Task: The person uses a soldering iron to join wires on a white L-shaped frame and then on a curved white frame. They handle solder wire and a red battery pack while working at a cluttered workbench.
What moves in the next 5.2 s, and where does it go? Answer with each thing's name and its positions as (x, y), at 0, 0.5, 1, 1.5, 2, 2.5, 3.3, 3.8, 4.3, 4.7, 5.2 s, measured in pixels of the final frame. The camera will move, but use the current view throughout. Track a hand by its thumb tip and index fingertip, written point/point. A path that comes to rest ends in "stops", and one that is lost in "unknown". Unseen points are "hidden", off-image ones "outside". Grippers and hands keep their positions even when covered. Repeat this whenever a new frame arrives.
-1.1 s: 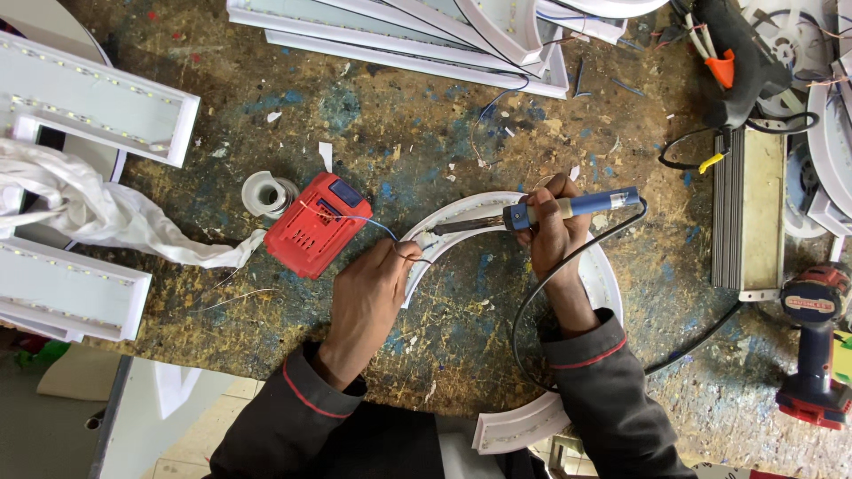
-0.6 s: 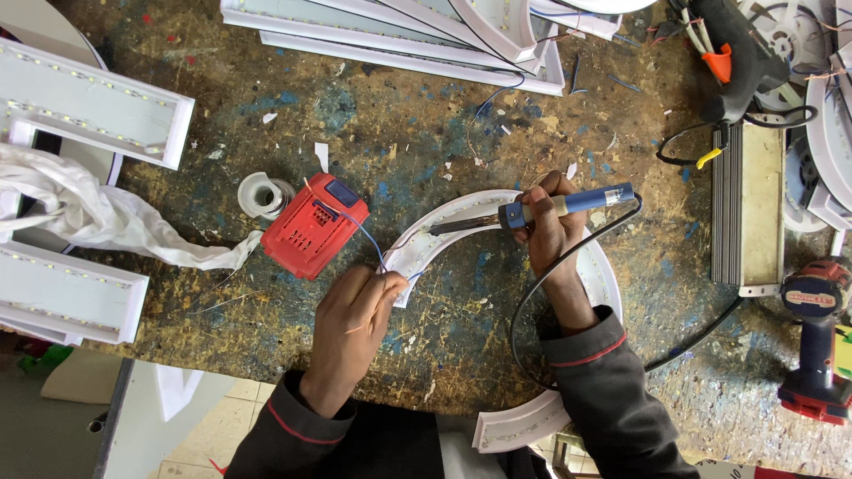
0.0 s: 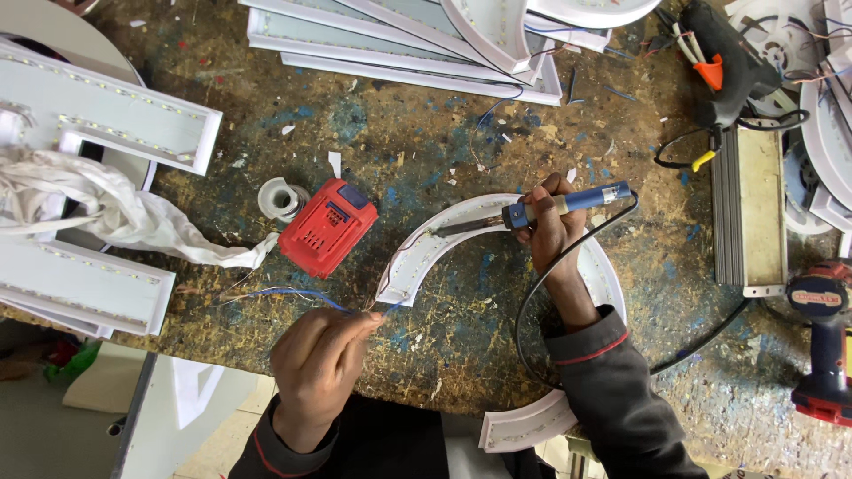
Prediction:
thin blue wire: (317, 295) (346, 218) (370, 152) stops
thin red and white wire: (391, 266) (391, 266) (422, 251) (448, 268) (454, 269) (453, 266) (409, 355) (396, 343) stops
left hand: (372, 318)/(372, 318) (340, 256)/(335, 246) (407, 250)/(407, 245) (410, 260)/(413, 261) (407, 258)/(413, 262) (413, 257)/(417, 259) (362, 280)/(365, 273) (388, 292)/(392, 286) stops

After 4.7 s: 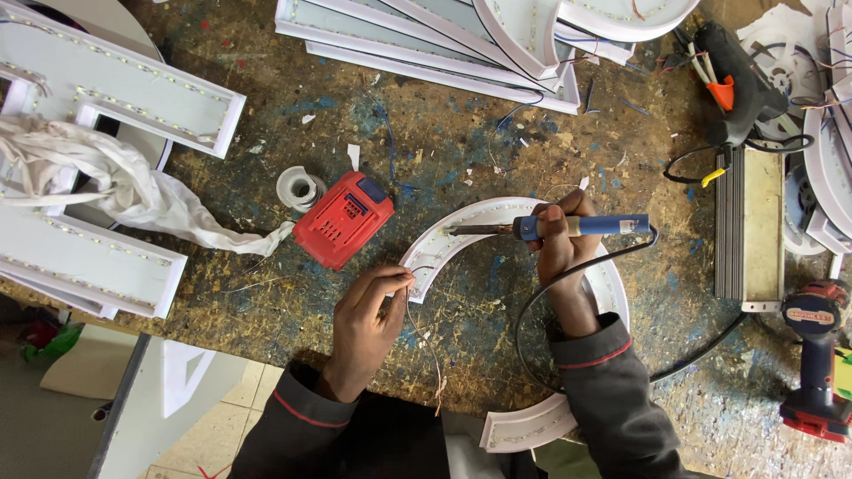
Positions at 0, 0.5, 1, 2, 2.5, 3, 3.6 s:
blue soldering iron: (555, 226) (562, 225) (591, 220) (816, 446) (782, 341) (692, 309) (690, 335)
curved white C-shaped frame: (607, 279) (607, 279) (607, 279) (607, 279) (613, 311) (596, 261) (612, 297)
thin red and white wire: (423, 338) (424, 339) (413, 324) hidden hidden hidden hidden
white cloth rag: (126, 185) (126, 185) (126, 185) (126, 185) (126, 185) (126, 185) (84, 165)
left hand: (408, 286)/(411, 283) (408, 286)/(412, 281) (408, 287)/(410, 283) (491, 339)/(499, 330) (469, 322)/(468, 321) (450, 263)/(450, 215) (73, 187)/(41, 175)
right hand: (555, 207)/(548, 222) (563, 203)/(556, 217) (602, 196)/(593, 210) (823, 460)/(819, 462) (803, 337)/(781, 334) (719, 321)/(700, 316) (727, 343)/(698, 342)

